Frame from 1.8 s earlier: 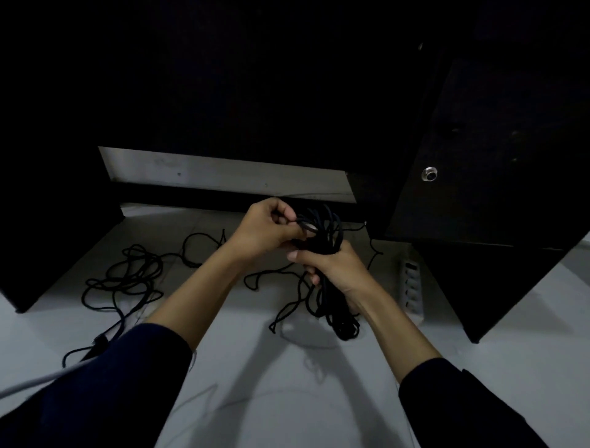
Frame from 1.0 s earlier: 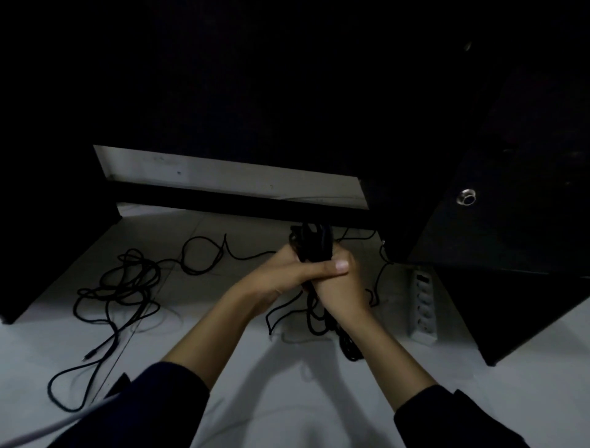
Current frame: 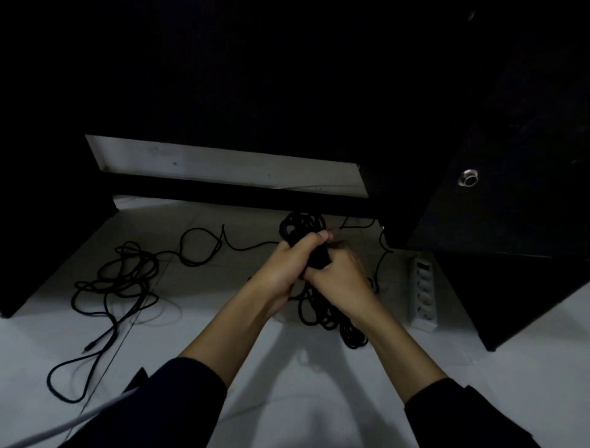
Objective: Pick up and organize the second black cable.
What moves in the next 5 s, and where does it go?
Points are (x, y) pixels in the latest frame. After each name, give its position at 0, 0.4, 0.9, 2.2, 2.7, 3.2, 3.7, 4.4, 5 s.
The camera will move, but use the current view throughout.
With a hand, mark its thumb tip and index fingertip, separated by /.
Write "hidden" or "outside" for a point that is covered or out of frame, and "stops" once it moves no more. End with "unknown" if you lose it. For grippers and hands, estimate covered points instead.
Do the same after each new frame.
large coiled black cable: (313, 259) (319, 250) (329, 242) (321, 264) (319, 267) (317, 272) (309, 263) (307, 254) (314, 265)
left hand: (324, 233)/(336, 235) (344, 231)/(347, 235) (354, 213)/(352, 229) (346, 236)/(343, 255) (343, 242)/(339, 256) (350, 254)/(351, 268) (344, 240)/(336, 253) (348, 241)/(332, 247) (356, 252)/(349, 259)
right hand: (295, 266)/(296, 258) (310, 260)/(310, 263) (338, 287)/(328, 306) (335, 278)/(339, 276) (333, 279)/(335, 269) (336, 273)/(348, 251) (361, 264)/(351, 263) (368, 252)/(368, 259) (360, 216)/(357, 214)

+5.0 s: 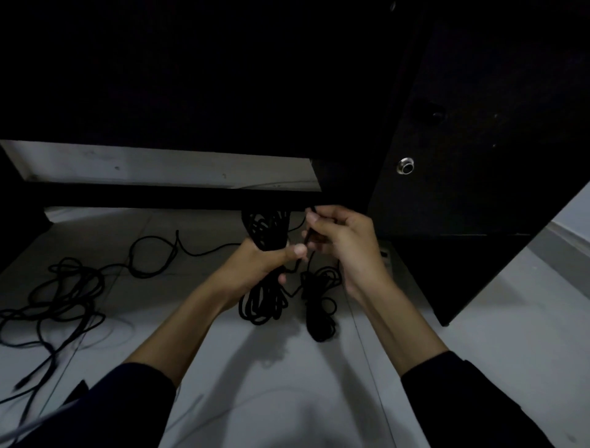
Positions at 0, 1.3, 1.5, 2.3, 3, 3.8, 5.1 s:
large coiled black cable: (265, 266) (241, 245) (244, 252) (236, 270) (228, 272) (222, 270) (249, 279)
left hand: (306, 249)/(300, 257) (279, 223)/(271, 238) (283, 231)/(277, 244) (274, 245)/(267, 264) (275, 248)/(259, 265) (272, 244)/(245, 258) (287, 249)/(286, 268)
right hand: (307, 212)/(305, 211) (300, 280)/(292, 283) (286, 289)/(279, 287) (296, 270)/(295, 267) (300, 261)/(301, 261) (303, 264)/(310, 260) (273, 270)/(283, 262)

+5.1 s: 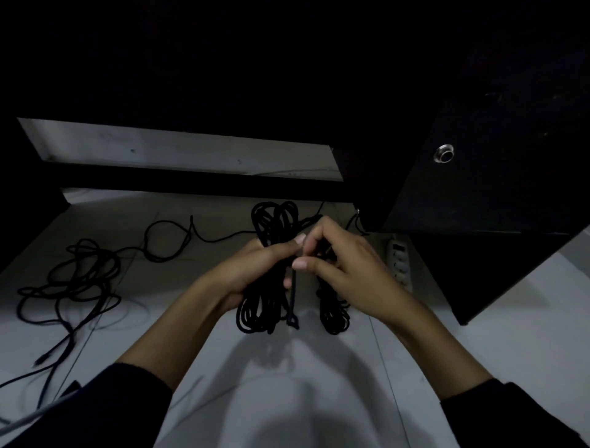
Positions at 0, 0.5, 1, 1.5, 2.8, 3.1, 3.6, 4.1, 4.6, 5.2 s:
large coiled black cable: (269, 270) (271, 278) (268, 287) (249, 275) (263, 265) (261, 268) (284, 282) (289, 285) (291, 279) (287, 270)
left hand: (309, 240)/(308, 260) (309, 256)/(296, 265) (316, 295)/(313, 279) (287, 269)/(276, 262) (281, 229)/(286, 244) (283, 235)/(288, 244) (307, 249)/(304, 270) (319, 244)/(313, 272) (326, 256)/(316, 270) (301, 240)/(307, 256)
right hand: (295, 262)/(306, 253) (285, 282)/(314, 235) (290, 274)/(307, 266) (320, 274)/(320, 274) (335, 242)/(314, 264) (335, 255)/(318, 243) (309, 241)/(302, 230) (311, 275)/(307, 277) (318, 283)/(322, 275) (324, 280)/(327, 291)

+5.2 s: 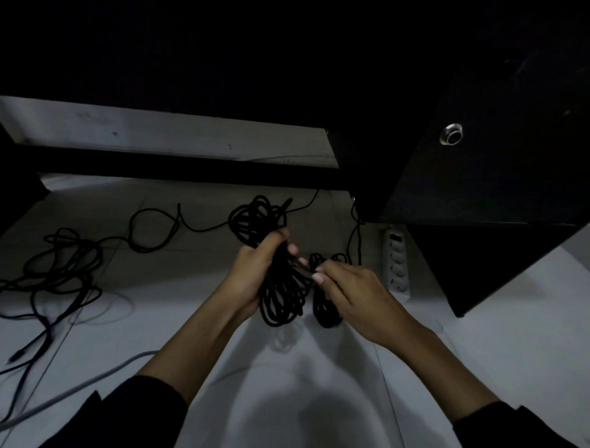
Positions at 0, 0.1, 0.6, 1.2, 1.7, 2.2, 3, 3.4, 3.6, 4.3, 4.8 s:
large coiled black cable: (275, 263) (275, 263) (268, 274) (284, 303) (314, 313) (327, 282) (308, 252) (290, 283) (283, 293) (285, 293) (286, 286)
small coiled black cable: (324, 296) (324, 296) (324, 296) (324, 296) (324, 296) (324, 296) (324, 296) (324, 296) (324, 296) (310, 248) (313, 253)
left hand: (290, 230)/(297, 249) (296, 231)/(290, 253) (299, 247)/(298, 268) (328, 301)/(331, 284) (300, 338)/(302, 322) (351, 296)/(353, 290) (324, 228)/(320, 229) (316, 259)/(288, 254) (292, 271)/(273, 267) (300, 272)/(267, 270) (283, 276)/(267, 268)
right hand: (315, 274)/(318, 285) (316, 280)/(322, 290) (335, 272)/(333, 266) (327, 262)/(320, 260) (310, 287)/(312, 282) (340, 252)/(336, 258) (323, 258)/(322, 263) (320, 271)/(310, 269) (316, 275)/(301, 270) (328, 289)/(324, 275) (321, 298)/(323, 287)

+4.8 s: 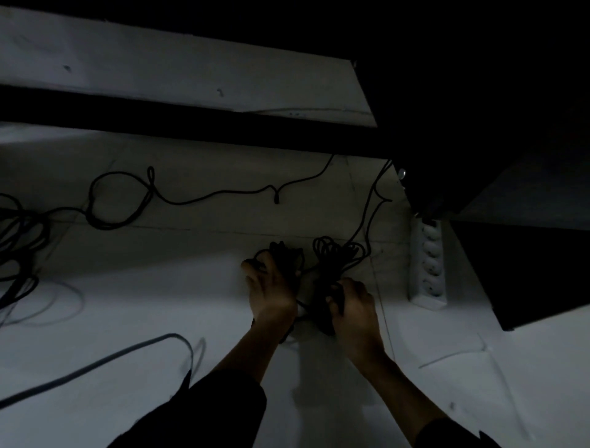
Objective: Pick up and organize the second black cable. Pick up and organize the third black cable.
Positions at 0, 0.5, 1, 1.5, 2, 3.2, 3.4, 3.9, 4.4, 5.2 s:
large coiled black cable: (286, 282) (294, 288) (287, 287) (280, 270) (284, 270) (312, 231) (307, 232) (305, 264) (319, 277) (315, 274)
small coiled black cable: (329, 282) (328, 281) (321, 284) (331, 287) (331, 277) (344, 286) (344, 287) (342, 284) (342, 284) (340, 279)
left hand: (282, 269)/(263, 257) (320, 275)/(274, 256) (295, 268)/(271, 258) (313, 257)/(281, 237) (314, 268)/(307, 246) (329, 223)/(310, 224) (317, 218)/(305, 234) (309, 255)/(295, 257) (321, 269)/(299, 260) (301, 248)/(276, 249)
right hand: (331, 300)/(334, 285) (321, 300)/(329, 279) (312, 264)/(308, 244) (318, 257)/(315, 251) (320, 234)/(320, 230) (350, 187)/(345, 182) (345, 194)/(349, 183) (355, 258)/(359, 251) (348, 267)/(347, 262) (325, 273)/(350, 259)

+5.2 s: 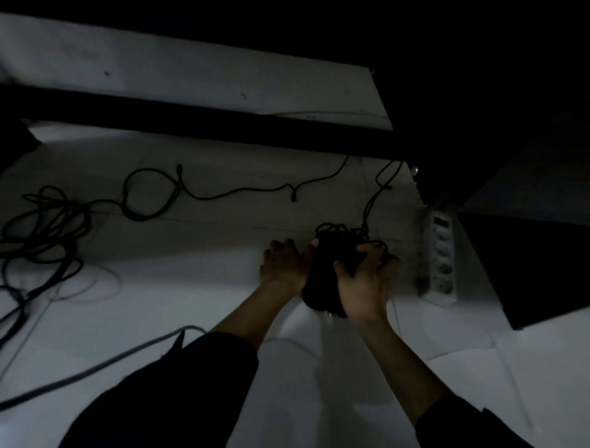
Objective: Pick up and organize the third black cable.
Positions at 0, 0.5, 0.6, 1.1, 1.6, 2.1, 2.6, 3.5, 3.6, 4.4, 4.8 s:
loose tangled black cable: (44, 236) (44, 236) (44, 236) (44, 236) (44, 236) (60, 235) (76, 227) (182, 248) (189, 255) (203, 275) (212, 270)
left hand: (315, 240)/(290, 242) (203, 207)/(191, 205) (147, 201)/(142, 203) outside outside outside (57, 287)/(58, 280) (154, 214)/(159, 227) (170, 203)/(181, 224) (171, 153)/(174, 169) (179, 174)/(210, 203)
right hand: (337, 264)/(361, 251) (234, 240)/(244, 228) (191, 245)/(204, 227) outside outside outside (61, 290)/(54, 281) (163, 217)/(176, 200) (195, 220)/(201, 202) (244, 237)/(237, 254) (278, 193)/(262, 202)

